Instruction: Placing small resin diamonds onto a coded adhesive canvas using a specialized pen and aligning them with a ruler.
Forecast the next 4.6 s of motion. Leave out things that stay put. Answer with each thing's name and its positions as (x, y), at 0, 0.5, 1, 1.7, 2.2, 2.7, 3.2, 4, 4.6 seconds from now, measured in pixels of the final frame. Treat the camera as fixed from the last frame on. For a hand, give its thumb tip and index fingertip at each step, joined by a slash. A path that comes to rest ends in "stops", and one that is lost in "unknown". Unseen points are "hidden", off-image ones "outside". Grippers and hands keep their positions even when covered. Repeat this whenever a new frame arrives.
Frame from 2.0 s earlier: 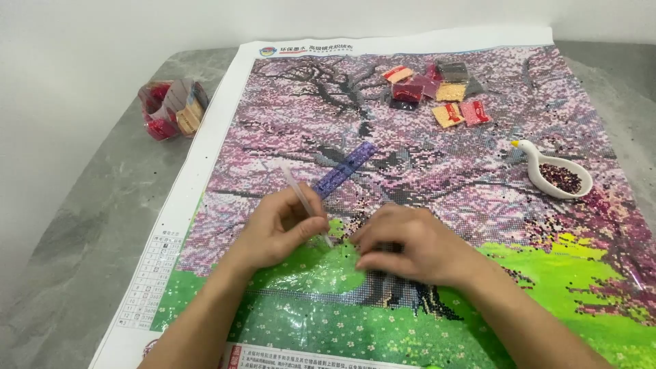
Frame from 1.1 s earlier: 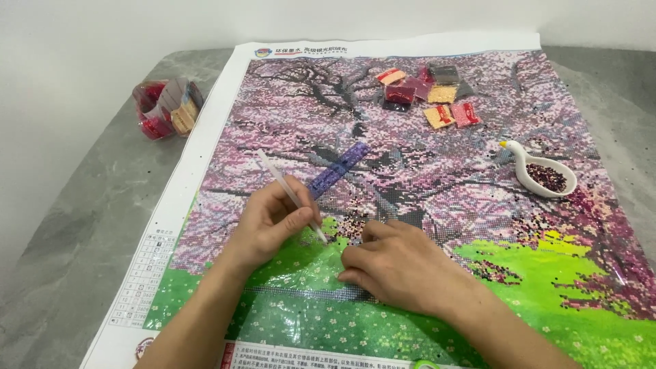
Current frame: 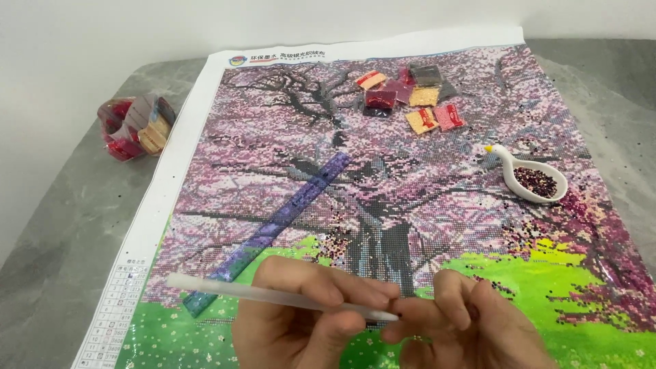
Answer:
translucent white diamond painting pen: (284, 298) (288, 295) (312, 263) (325, 260) (309, 263) (349, 278) (359, 283) (350, 271) (355, 274)
left hand: (351, 312)/(336, 299) (356, 299)/(337, 292) (374, 279)/(355, 271) (370, 280)/(355, 273) (349, 287)/(339, 281) (379, 306)/(364, 299) (380, 307)/(359, 304) (373, 296)/(364, 293) (377, 301)/(366, 295)
right hand: (477, 278)/(461, 322) (473, 276)/(455, 319) (474, 274)/(455, 315) (476, 269)/(455, 309) (476, 193)/(463, 202) (406, 176)/(399, 178) (405, 179)/(395, 182) stops

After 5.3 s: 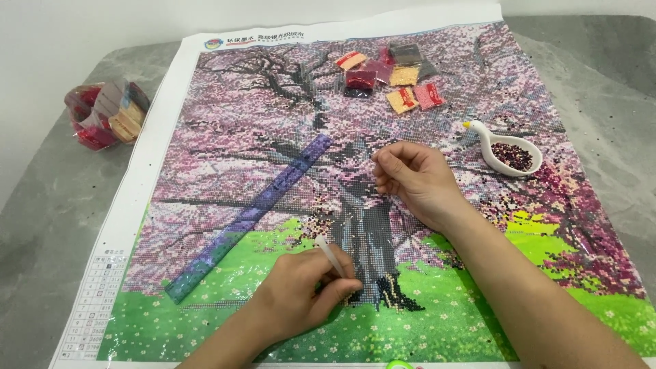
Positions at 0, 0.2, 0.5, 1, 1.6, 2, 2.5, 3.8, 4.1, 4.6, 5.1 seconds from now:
translucent white diamond painting pen: (336, 266) (332, 258) (335, 257) (330, 264) (311, 220) (290, 123) (298, 142) (328, 147) (329, 152) (319, 144) (401, 199)
left hand: (359, 284)/(337, 284) (356, 279)/(349, 272) (357, 280)/(346, 274) (356, 282)/(347, 275) (347, 234)/(340, 239) (311, 120)/(309, 109) (324, 137)/(329, 124) (344, 145)/(354, 154) (341, 150)/(349, 161) (331, 140)/(344, 147) (425, 212)/(425, 221)
right hand: (381, 156)/(374, 162) (380, 157)/(375, 163) (380, 158)/(373, 163) (380, 158)/(374, 162) (375, 169)/(370, 160) (383, 155)/(374, 143) (389, 151)/(381, 141) (377, 164)/(370, 151) (380, 157)/(372, 147) (377, 166)/(369, 152) (379, 156)/(372, 146)

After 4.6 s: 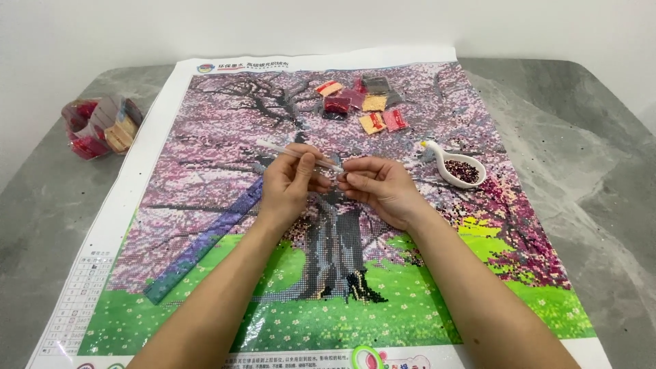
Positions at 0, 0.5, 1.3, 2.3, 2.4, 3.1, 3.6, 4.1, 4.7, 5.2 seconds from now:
translucent white diamond painting pen: (299, 156) (366, 203) (390, 218) (386, 222) (389, 228) (399, 239) (400, 241) (409, 237) (330, 205) (350, 236)
left hand: (309, 152)/(320, 159) (385, 211)/(387, 220) (401, 229)/(400, 233) (403, 237)/(401, 238) (404, 243)/(402, 244) (412, 252)/(394, 258) (411, 255)/(397, 259) (426, 228)/(424, 248) (346, 210)/(351, 221) (360, 243)/(354, 254)

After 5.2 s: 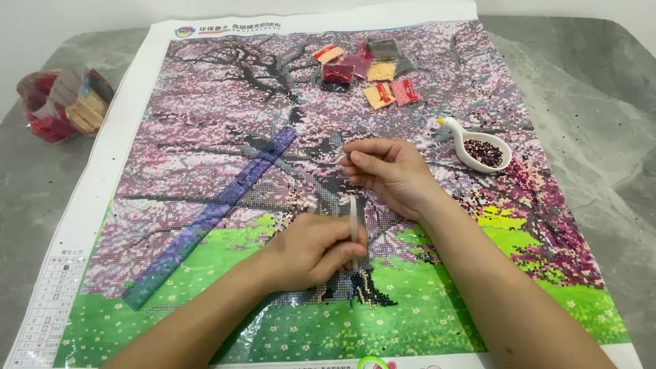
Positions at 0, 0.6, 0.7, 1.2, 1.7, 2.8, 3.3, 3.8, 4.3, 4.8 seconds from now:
translucent white diamond painting pen: (355, 234) (356, 237) (356, 237) (354, 238) (348, 233) (285, 175) (279, 171) stops
translucent purple ruler: (217, 210) (217, 210) (217, 210) (217, 210) (217, 210) (217, 210) (214, 186) (216, 190) (222, 172) (333, 272)
left hand: (367, 247)/(359, 256) (371, 254)/(353, 264) (370, 253)/(352, 263) (372, 254)/(352, 264) (366, 251)/(354, 260) (302, 170)/(291, 167) (246, 179)/(235, 165) (253, 183)/(240, 164) (268, 157)/(262, 151) (357, 288)/(348, 260)
right hand: (354, 155)/(346, 148) (354, 156)/(345, 148) (354, 155)/(345, 148) (353, 155)/(345, 148) (353, 155)/(345, 149) (346, 161)/(347, 149) (329, 189)/(328, 180) (339, 182)/(334, 165) (377, 130)/(370, 121) (441, 262)/(427, 247)

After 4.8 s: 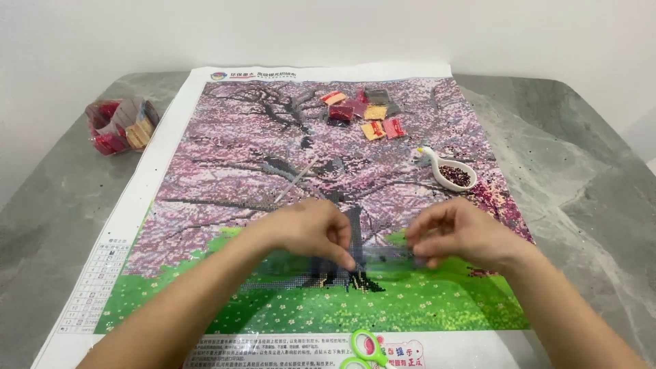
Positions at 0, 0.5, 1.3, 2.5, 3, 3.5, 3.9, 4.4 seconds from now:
translucent purple ruler: (333, 261) (329, 281) (323, 279) (323, 278) (323, 277) (327, 265) (260, 179) (240, 186)
left hand: (352, 269)/(345, 252) (360, 279)/(344, 266) (350, 288)/(340, 265) (341, 279)/(338, 249) (344, 274)/(332, 244) (336, 284)/(353, 247) (267, 188)/(274, 169) (288, 203)/(289, 189)
right hand: (418, 253)/(407, 242) (424, 302)/(417, 291) (392, 305)/(401, 305) (426, 290)/(404, 281) (422, 288)/(398, 278) (426, 265)/(397, 243) (389, 199)/(374, 174) (358, 218)/(349, 199)

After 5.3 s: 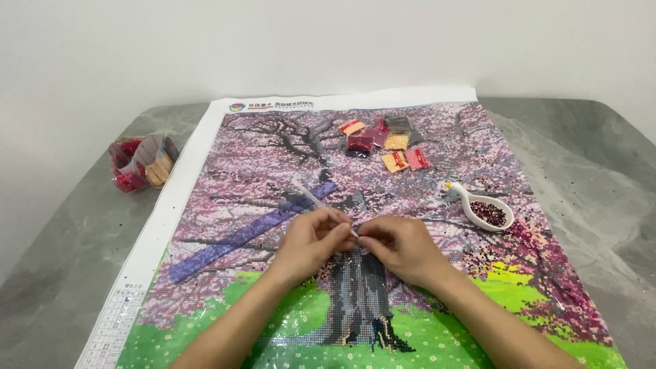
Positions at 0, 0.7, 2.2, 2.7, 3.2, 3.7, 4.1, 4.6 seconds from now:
translucent white diamond painting pen: (326, 209) (275, 271) (243, 350) outside (321, 339) outside (149, 339) (163, 344)
left hand: (349, 227)/(353, 225) (312, 291)/(320, 297) outside outside (339, 353)/(345, 348) outside (179, 352)/(177, 336) (201, 354)/(194, 347)
right hand: (362, 240)/(356, 235) (388, 228)/(391, 221) (379, 236)/(377, 226) (380, 235)/(377, 227) stops

